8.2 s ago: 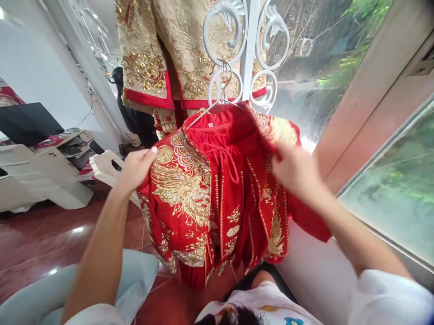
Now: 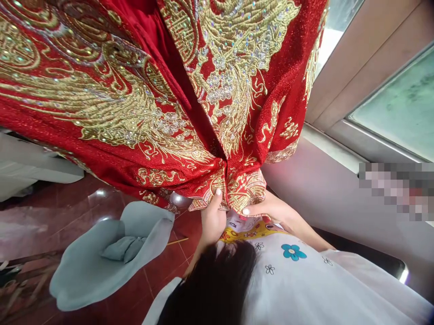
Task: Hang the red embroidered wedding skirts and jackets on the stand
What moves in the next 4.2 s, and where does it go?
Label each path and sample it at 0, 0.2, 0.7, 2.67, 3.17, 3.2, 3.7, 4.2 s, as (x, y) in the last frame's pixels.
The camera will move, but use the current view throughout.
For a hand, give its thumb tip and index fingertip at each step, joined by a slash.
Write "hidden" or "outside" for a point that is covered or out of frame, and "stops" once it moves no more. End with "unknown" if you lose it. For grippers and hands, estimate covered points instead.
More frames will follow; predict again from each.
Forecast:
red jacket with gold phoenix embroidery: (197, 104) (199, 100) (193, 100) (189, 97) (187, 96) (187, 97) (191, 98) (194, 98)
left hand: (218, 187)/(214, 176) (210, 181)/(203, 170) (213, 179)/(198, 172) unknown
right hand: (243, 211)/(242, 198) (243, 189)/(250, 194) (236, 179)/(239, 185) (231, 175)/(235, 177) (229, 173)/(234, 176) (230, 173)/(234, 177) (242, 174)/(237, 184) (231, 193)/(235, 197)

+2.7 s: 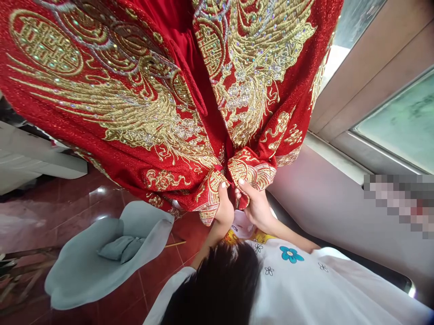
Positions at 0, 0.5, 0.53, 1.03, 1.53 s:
right hand: (239, 179)/(242, 181) (238, 178)/(241, 181) (238, 178)/(241, 181) (249, 180)/(244, 188) (237, 197)/(241, 201)

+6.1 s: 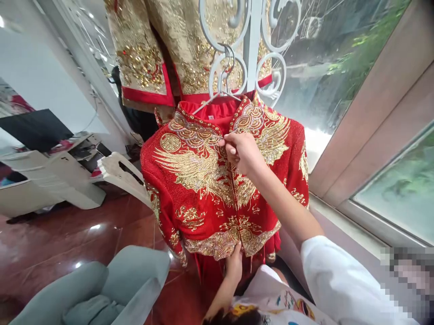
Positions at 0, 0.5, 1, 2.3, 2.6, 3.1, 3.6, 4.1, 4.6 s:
red jacket with gold phoenix embroidery: (226, 181) (235, 180) (235, 180) (229, 179) (227, 181) (231, 191) (226, 190) (222, 194) (240, 190)
right hand: (226, 137)/(217, 141) (252, 176)/(239, 175) (328, 158)/(301, 144) (308, 118)/(304, 123) (316, 114)/(304, 112) (301, 128)/(293, 124) (293, 138)/(292, 137) (218, 145)/(223, 159) (273, 251)/(270, 261)

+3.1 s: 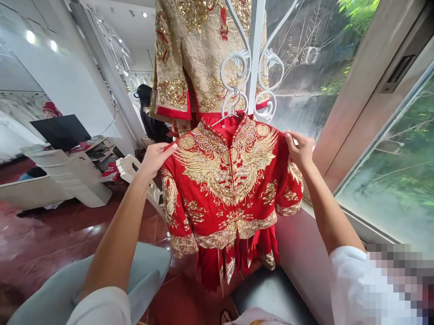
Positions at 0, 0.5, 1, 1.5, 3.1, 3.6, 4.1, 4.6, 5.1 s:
red jacket with gold phoenix embroidery: (232, 181) (228, 181) (225, 182) (238, 181) (287, 287) (303, 280) (334, 268) stops
red pleated embroidered skirt: (234, 259) (234, 259) (234, 259) (234, 259) (234, 259) (234, 259) (234, 259) (231, 189) (230, 188)
left hand: (179, 148)/(178, 152) (178, 149)/(175, 150) (225, 149)/(222, 149) (174, 125)/(169, 137) unknown
right hand: (281, 139)/(278, 136) (277, 146)/(277, 145) (224, 148)/(227, 158) (262, 233)/(260, 241) (294, 275)/(288, 268) unknown

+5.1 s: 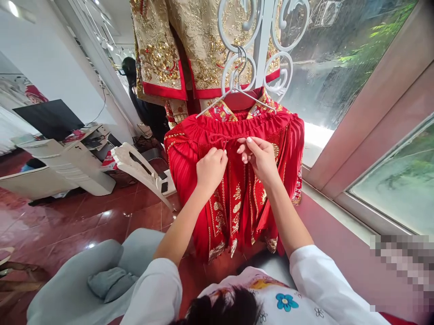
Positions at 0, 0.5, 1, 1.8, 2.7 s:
left hand: (223, 153)/(222, 161) (220, 230)/(214, 249) (194, 215)/(197, 220) (216, 160)/(218, 157) (202, 170)/(207, 175)
right hand: (249, 138)/(240, 142) (228, 158)/(222, 162) (221, 163)/(220, 158) (219, 162)/(215, 165) (212, 178)/(213, 184)

